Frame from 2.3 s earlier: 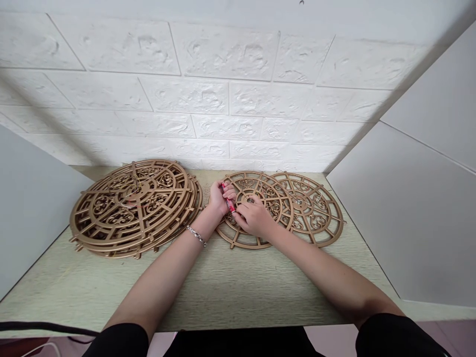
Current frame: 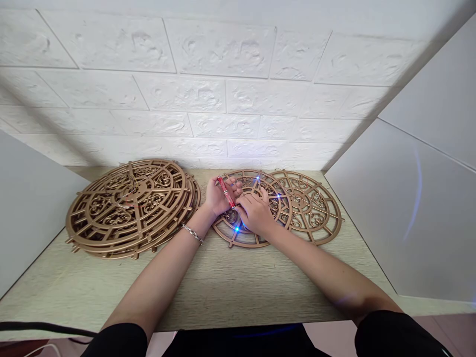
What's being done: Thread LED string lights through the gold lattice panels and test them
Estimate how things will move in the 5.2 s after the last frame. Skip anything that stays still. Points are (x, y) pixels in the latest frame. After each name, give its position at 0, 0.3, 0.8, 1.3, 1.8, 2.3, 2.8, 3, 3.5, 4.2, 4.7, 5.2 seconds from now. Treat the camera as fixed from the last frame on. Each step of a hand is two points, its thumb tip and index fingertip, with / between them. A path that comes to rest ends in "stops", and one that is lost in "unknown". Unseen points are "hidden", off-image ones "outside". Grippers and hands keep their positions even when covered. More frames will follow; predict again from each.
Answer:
left hand: (222, 175)/(231, 181) (222, 174)/(235, 180) (223, 174)/(238, 183) (222, 173)/(236, 183) (223, 173)/(235, 185) (217, 171)/(229, 182) (212, 172)/(224, 177) (212, 172)/(224, 177) (214, 173)/(231, 171) (217, 173)/(236, 173) (217, 169)/(235, 177) (247, 190)/(247, 188)
right hand: (236, 206)/(238, 206) (237, 205)/(238, 207) (240, 202)/(239, 205) (240, 202)/(238, 204) (247, 193)/(242, 198) (267, 185)/(266, 191) (259, 184)/(256, 191) (256, 186)/(254, 193) (251, 189)/(249, 192) (240, 207)/(236, 208) (243, 201)/(239, 202) (246, 196)/(245, 201)

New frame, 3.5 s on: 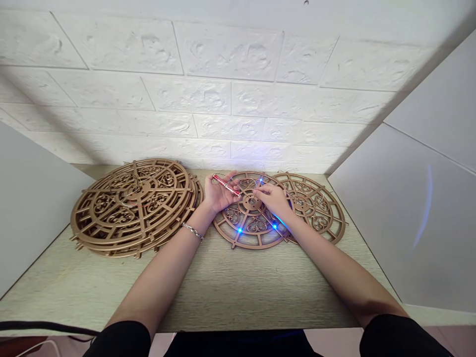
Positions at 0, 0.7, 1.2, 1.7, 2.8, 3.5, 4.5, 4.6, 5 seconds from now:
red cylindrical battery: (226, 185) (228, 187) (230, 187) (234, 191) (234, 197) (234, 207) stops
left hand: (216, 173)/(234, 172) (220, 174)/(239, 174) (220, 170)/(238, 179) (250, 192)/(250, 189) (241, 176)/(247, 190) (247, 189)/(243, 198) stops
right hand: (254, 190)/(252, 193) (242, 208)/(238, 209) (246, 202)/(241, 203) (248, 197)/(247, 202) (252, 190)/(251, 193) (252, 191)/(252, 195) stops

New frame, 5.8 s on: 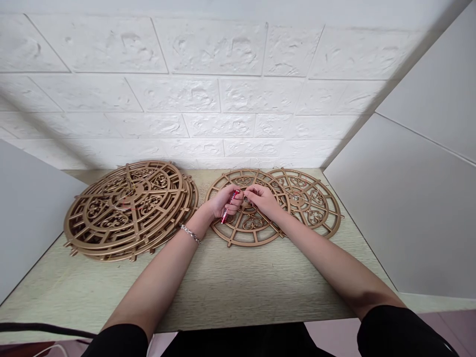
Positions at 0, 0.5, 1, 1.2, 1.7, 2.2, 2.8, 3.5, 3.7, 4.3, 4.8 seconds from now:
red cylindrical battery: (229, 207) (225, 201) (226, 197) stops
left hand: (242, 189)/(234, 196) (233, 184)/(227, 190) (231, 182)/(226, 185) stops
right hand: (244, 193)/(245, 195) (250, 187)/(249, 185) (232, 218)/(236, 217) (232, 218)/(240, 217) (233, 212)/(242, 215) (234, 212)/(243, 215) (233, 212)/(242, 215) (232, 213)/(242, 215) (233, 212)/(242, 215) (234, 212)/(241, 214) (233, 216)/(241, 218)

